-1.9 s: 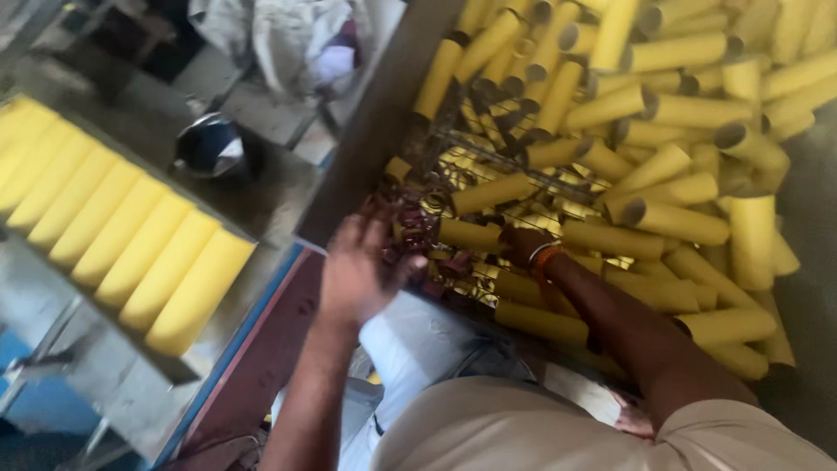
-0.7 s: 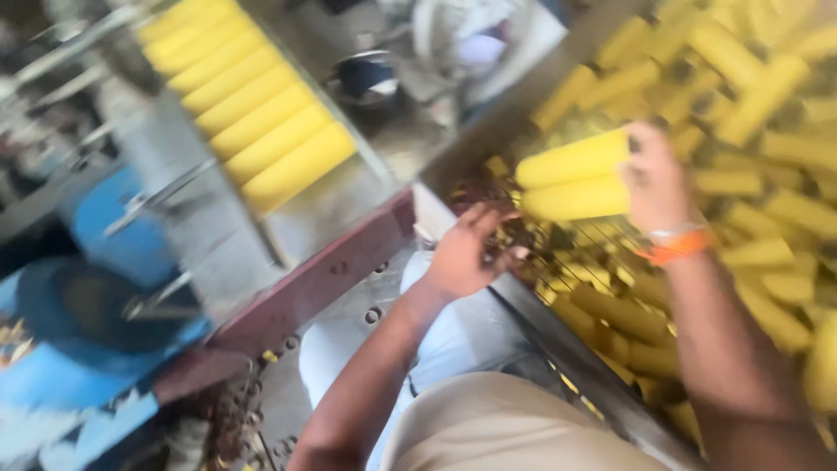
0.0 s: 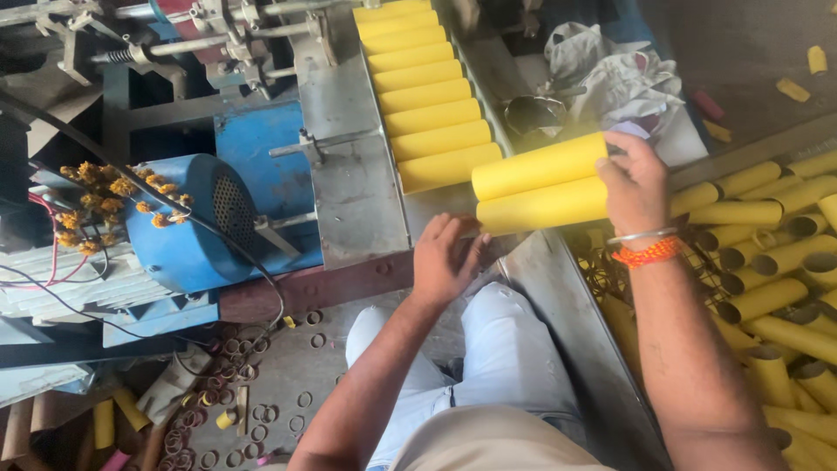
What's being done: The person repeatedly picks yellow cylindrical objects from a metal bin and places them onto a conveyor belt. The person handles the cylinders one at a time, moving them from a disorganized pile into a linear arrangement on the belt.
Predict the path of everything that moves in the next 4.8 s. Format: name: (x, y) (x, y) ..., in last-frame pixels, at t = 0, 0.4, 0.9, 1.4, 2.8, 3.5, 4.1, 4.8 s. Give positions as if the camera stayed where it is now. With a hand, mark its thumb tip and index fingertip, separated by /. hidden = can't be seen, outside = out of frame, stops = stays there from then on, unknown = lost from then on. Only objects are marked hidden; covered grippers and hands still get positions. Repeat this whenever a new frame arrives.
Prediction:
pair of yellow tubes: (543, 183) (467, 177) (442, 157) stops
pair of yellow tubes: hidden hidden hidden hidden (651, 207) (464, 198) (435, 154) (435, 154)
left hand: (487, 236)/(475, 225) (482, 227)/(455, 145) (551, 253)/(553, 191) (619, 324)/(630, 294) (577, 264)/(564, 215) (458, 236)/(436, 172) (631, 322)/(636, 277) (628, 288)/(614, 269)
right hand: (597, 166)/(600, 139) (510, 152)/(509, 139) (595, 339)/(592, 330) (642, 403)/(640, 395) (735, 204)/(740, 181) (553, 191)/(557, 185) (612, 324)/(620, 303) (644, 322)/(644, 307)

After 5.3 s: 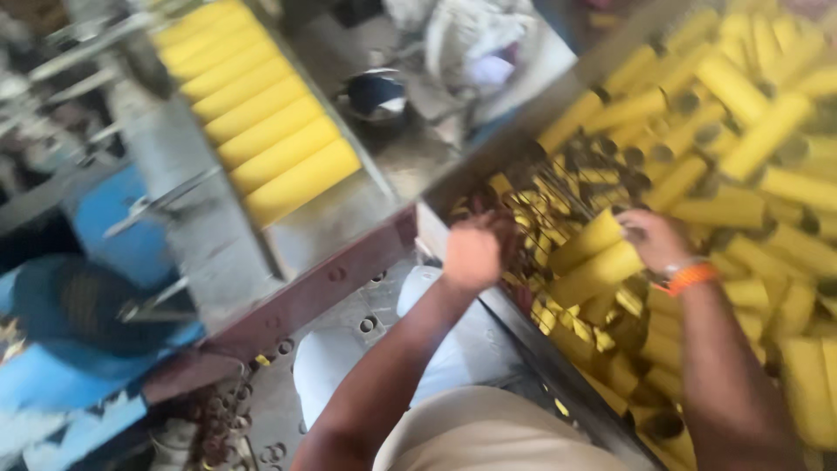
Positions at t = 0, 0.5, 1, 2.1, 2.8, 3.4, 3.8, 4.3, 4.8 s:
pair of yellow tubes: (592, 259) (442, 156) (367, 155) (264, 154) stops
pair of yellow tubes: hidden hidden hidden hidden hidden (556, 184) (353, 166) (307, 198) (269, 158)
left hand: (513, 241)/(515, 229) (354, 238)/(325, 213) (286, 230)/(216, 181) (535, 275)/(531, 233) (523, 276)/(519, 242) (492, 263)/(475, 218) (357, 234)/(279, 175) (364, 222)/(319, 160) (530, 281)/(536, 237)
right hand: (621, 232)/(614, 220) (502, 113)/(500, 84) (407, 104)/(392, 80) (592, 281)/(602, 258) (645, 259)/(647, 254) (609, 168)/(604, 143) (383, 138)/(371, 113) (484, 220)/(478, 205) (634, 270)/(640, 258)

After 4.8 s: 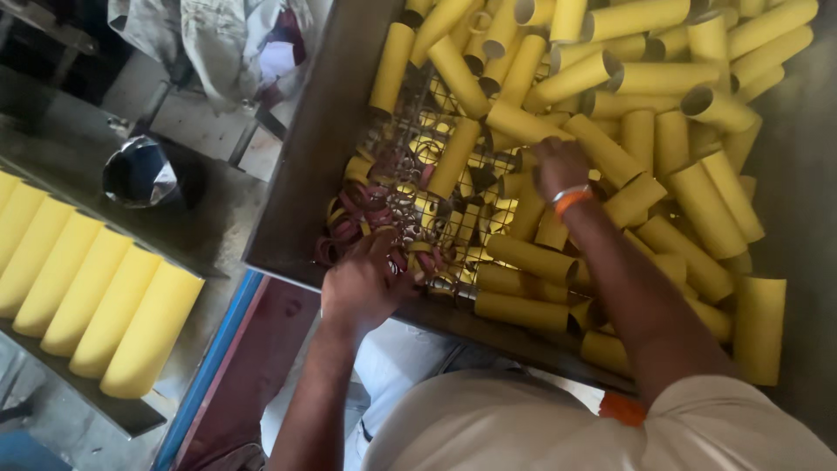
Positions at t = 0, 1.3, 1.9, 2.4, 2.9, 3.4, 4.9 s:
pair of yellow tubes: hidden (250, 176) (141, 320) (93, 313) stops
pair of yellow tubes: hidden hidden hidden hidden hidden (467, 223) (153, 316)
left hand: (414, 272)/(397, 225) (317, 350)/(289, 337) (202, 343)/(68, 332) (294, 298)/(230, 259) (404, 251)/(389, 223) (390, 250)/(379, 232) (198, 352)/(76, 339)
right hand: (535, 170)/(534, 155) (304, 133)/(294, 125) (125, 286)/(107, 281) (429, 217)/(423, 207) (453, 148)/(462, 118) (459, 179)/(453, 161) (136, 286)/(124, 282)

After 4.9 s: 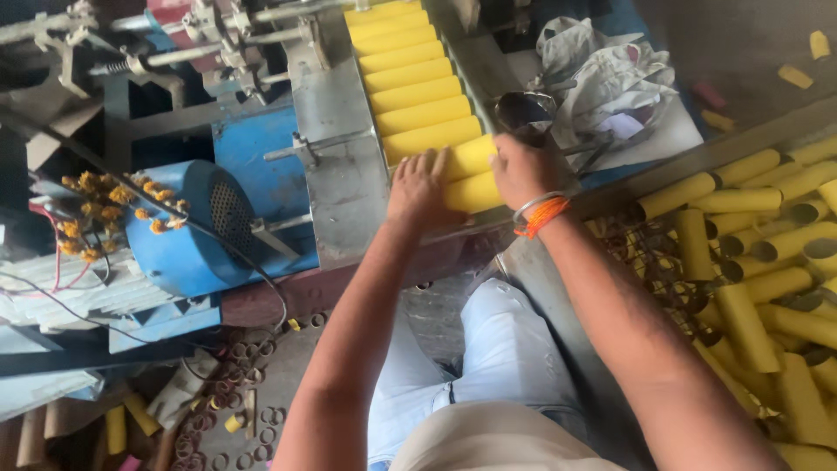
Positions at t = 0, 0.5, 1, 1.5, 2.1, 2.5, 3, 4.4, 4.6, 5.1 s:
pair of yellow tubes: (458, 175) (427, 155) stops
pair of yellow tubes: hidden hidden hidden (644, 361) (688, 266) (581, 186) (452, 180) (412, 128) stops
pair of yellow tubes: hidden hidden hidden hidden hidden hidden hidden hidden (674, 328) (607, 178)
left hand: (474, 217)/(444, 144) (557, 244)/(567, 192) (628, 308)/(631, 281) (621, 307)/(618, 282) (614, 316)/(619, 289) (523, 255)/(504, 212) (460, 225)/(431, 148) (611, 287)/(610, 254) (610, 294)/(619, 260) (493, 227)/(492, 228)
right hand: (499, 153)/(497, 145) (632, 321)/(637, 315) (737, 348)/(756, 358) (700, 385)/(704, 390) (748, 273)/(750, 259) (657, 178)/(665, 151) (485, 159)/(489, 138) (619, 327)/(623, 322) (708, 313)/(705, 309) (686, 175)/(692, 161)

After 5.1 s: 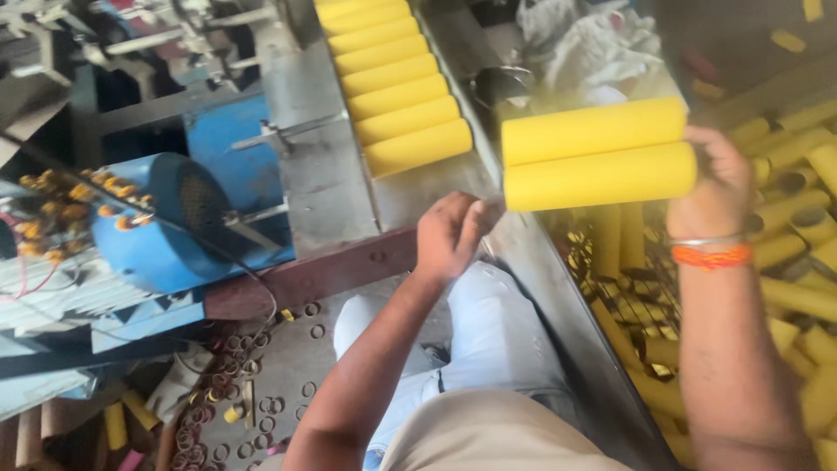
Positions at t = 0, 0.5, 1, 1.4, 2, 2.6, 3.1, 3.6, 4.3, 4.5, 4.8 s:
pair of yellow tubes: (596, 154) (461, 155) (419, 168) (407, 135) stops
pair of yellow tubes: (620, 238) (620, 238) (611, 244) (607, 248) (639, 255) (585, 154) (518, 160) (433, 166) (396, 138) stops
left hand: (482, 207)/(481, 209) (451, 197)/(410, 132) (480, 204)/(471, 144) (620, 266)/(617, 234) (602, 261)/(602, 239) (500, 233)/(494, 216) (394, 197)/(379, 184) (439, 204)/(409, 134) (592, 273)/(604, 236) (592, 275)/(596, 245) (587, 273)/(591, 244)
right hand: (675, 149)/(680, 134) (507, 139)/(500, 122) (622, 219)/(622, 213) (587, 287)/(593, 282) (665, 278)/(681, 268) (656, 159)/(681, 123) (574, 141)/(585, 107) (474, 140)/(469, 126) (591, 343)/(593, 327) (618, 312)/(621, 301) (608, 302)/(599, 291)

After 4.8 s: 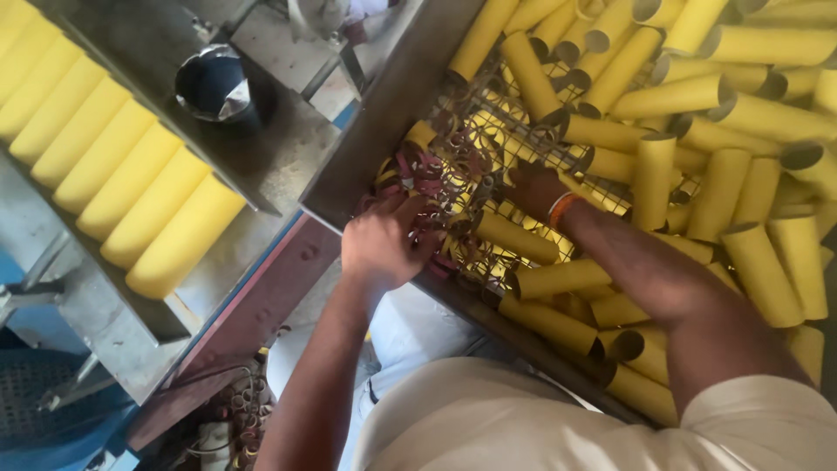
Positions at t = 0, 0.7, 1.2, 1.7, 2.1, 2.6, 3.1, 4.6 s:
pair of yellow tubes: hidden (497, 163) (308, 150) (209, 208) (213, 212) (136, 199) stops
left hand: (436, 233)/(425, 198) (420, 242)/(423, 229) (251, 314)/(245, 317) (228, 261)/(135, 225) (266, 248)/(199, 201) (454, 239)/(453, 197) (462, 231)/(457, 204) (391, 263)/(315, 181)
right hand: (514, 196)/(502, 188) (538, 130)/(535, 113) (341, 101)/(326, 68) (201, 174)/(189, 169) (473, 180)/(472, 177) (569, 175)/(570, 158) (566, 146)/(569, 144) (516, 80)/(516, 67)

